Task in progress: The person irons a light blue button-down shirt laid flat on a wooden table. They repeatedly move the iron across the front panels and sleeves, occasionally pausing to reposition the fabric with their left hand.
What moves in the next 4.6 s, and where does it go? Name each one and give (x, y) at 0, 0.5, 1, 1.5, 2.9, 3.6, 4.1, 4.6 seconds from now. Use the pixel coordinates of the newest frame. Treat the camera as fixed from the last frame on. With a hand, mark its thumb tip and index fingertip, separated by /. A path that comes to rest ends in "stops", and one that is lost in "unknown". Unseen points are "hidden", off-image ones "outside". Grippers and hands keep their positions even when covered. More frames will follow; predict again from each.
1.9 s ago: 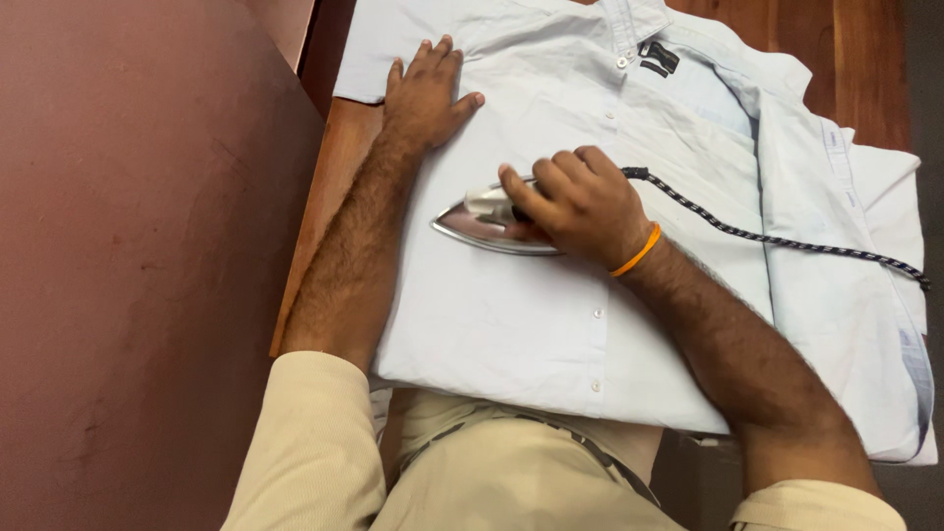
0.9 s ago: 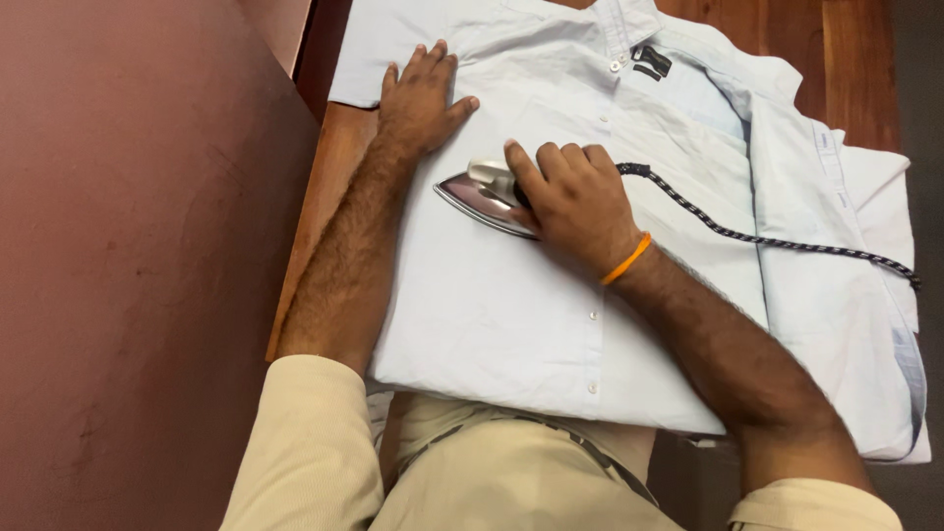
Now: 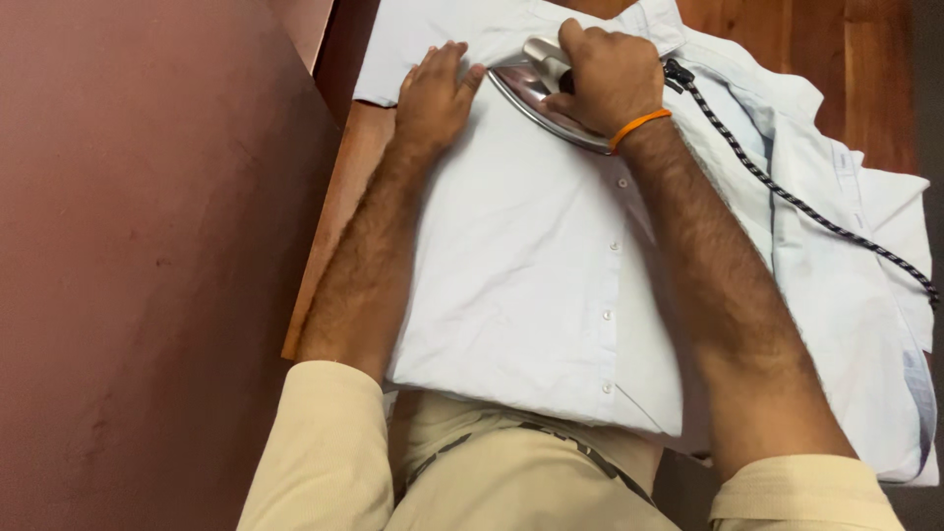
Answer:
white and chrome corded iron: (558, 91) (528, 218) (512, 241) (529, 242) (552, 256) (535, 243) (560, 111) (537, 200)
light blue button-down shirt: (627, 236) (661, 234) (669, 228) (665, 220) (655, 223) (659, 221) stops
left hand: (482, 65)/(461, 43) (488, 69)/(461, 52) (545, 58)/(530, 25) (562, 48)/(551, 28) (569, 93)/(546, 22) (569, 73)/(549, 20) (522, 2)/(533, 16) (539, 24)/(533, 9)
right hand: (546, 102)/(575, 54) (497, 216)/(542, 197) (498, 236)/(535, 217) (514, 268)/(523, 198) (679, 45)/(668, 38) (516, 277)/(525, 195) (534, 126)/(578, 68) (512, 209)/(546, 158)

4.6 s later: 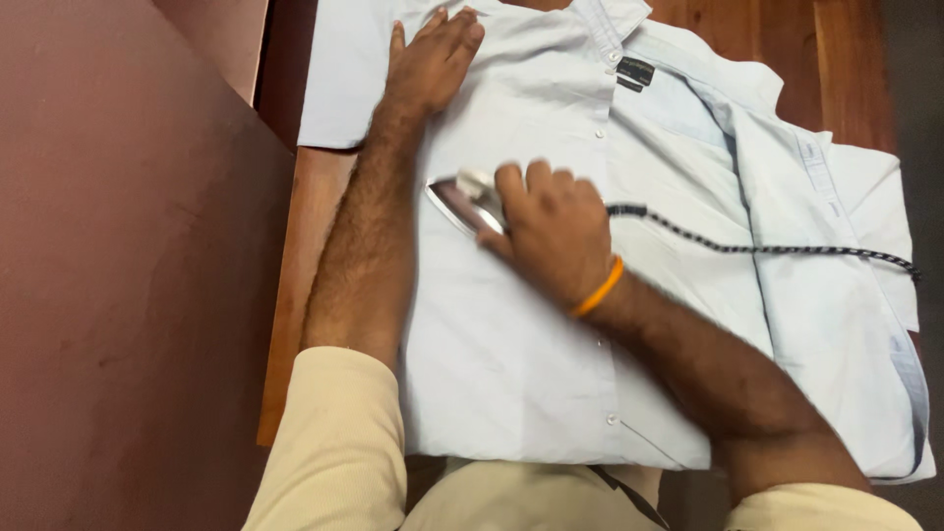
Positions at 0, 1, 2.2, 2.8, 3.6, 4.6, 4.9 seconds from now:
white and chrome corded iron: (504, 214) (507, 275) (527, 70) (511, 161) (503, 269) (497, 283) (494, 323)
light blue button-down shirt: (640, 236) (633, 236) (596, 244) (638, 236) (634, 238) (628, 237) (627, 233)
left hand: (480, 29)/(471, 9) (553, 157)/(550, 61) (471, 24)/(469, 12) (482, 40)/(476, 40) (503, 97)/(474, 31) (554, 150)/(556, 83) (554, 148)/(554, 81)
right hand: (481, 241)/(510, 187) (486, 317)/(503, 258) (498, 75)/(541, 20) (492, 174)/(530, 132) (488, 306)/(510, 260) (479, 313)/(504, 272) (482, 361)/(509, 332)

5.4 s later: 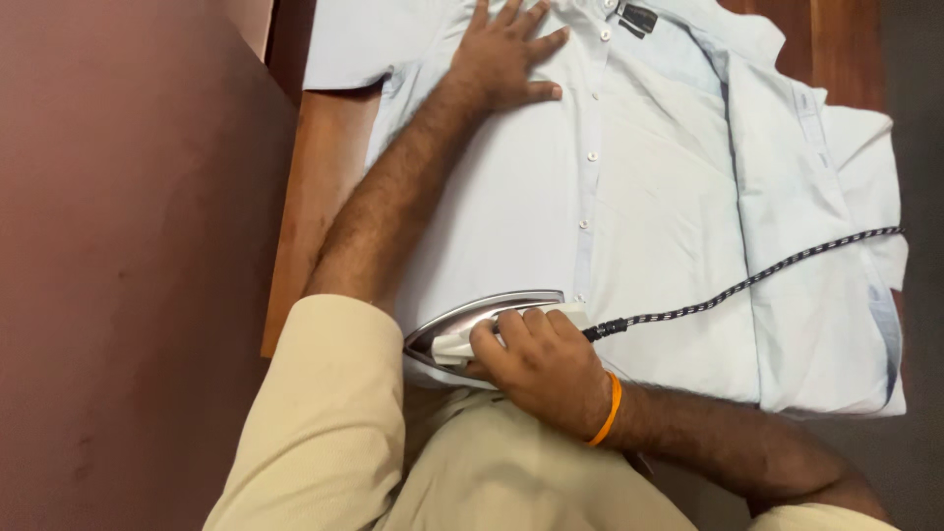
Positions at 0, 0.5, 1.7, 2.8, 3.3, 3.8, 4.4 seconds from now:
white and chrome corded iron: (494, 335) (489, 212) (509, 195) (509, 195) (509, 195) (509, 195) (502, 142)
left hand: (560, 98)/(565, 32) (487, 52)/(480, 47) (494, 69)/(481, 51) (480, 44)/(474, 32) (480, 41)/(474, 30) (482, 43)/(475, 31) (472, 34)/(473, 31)
right hand: (467, 366)/(491, 333) (464, 220)/(495, 190) (470, 410)/(408, 358) (494, 394)/(479, 320) unknown

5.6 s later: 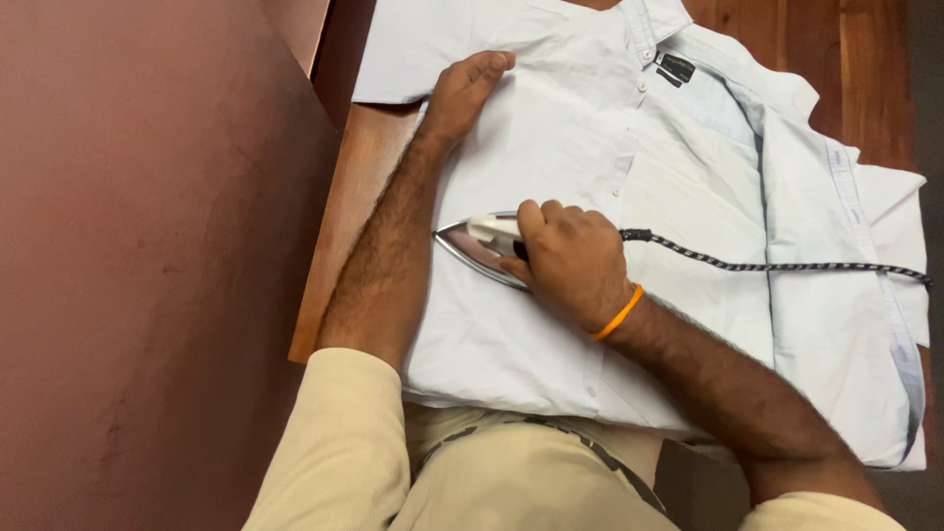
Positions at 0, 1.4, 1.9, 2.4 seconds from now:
white and chrome corded iron: (516, 248) (532, 169) (521, 206) (550, 140)
left hand: (501, 58)/(510, 60) (476, 52)/(462, 65) stops
right hand: (498, 258)/(535, 229) (516, 178)/(554, 144) (509, 211)/(546, 180) (525, 140)/(570, 111)

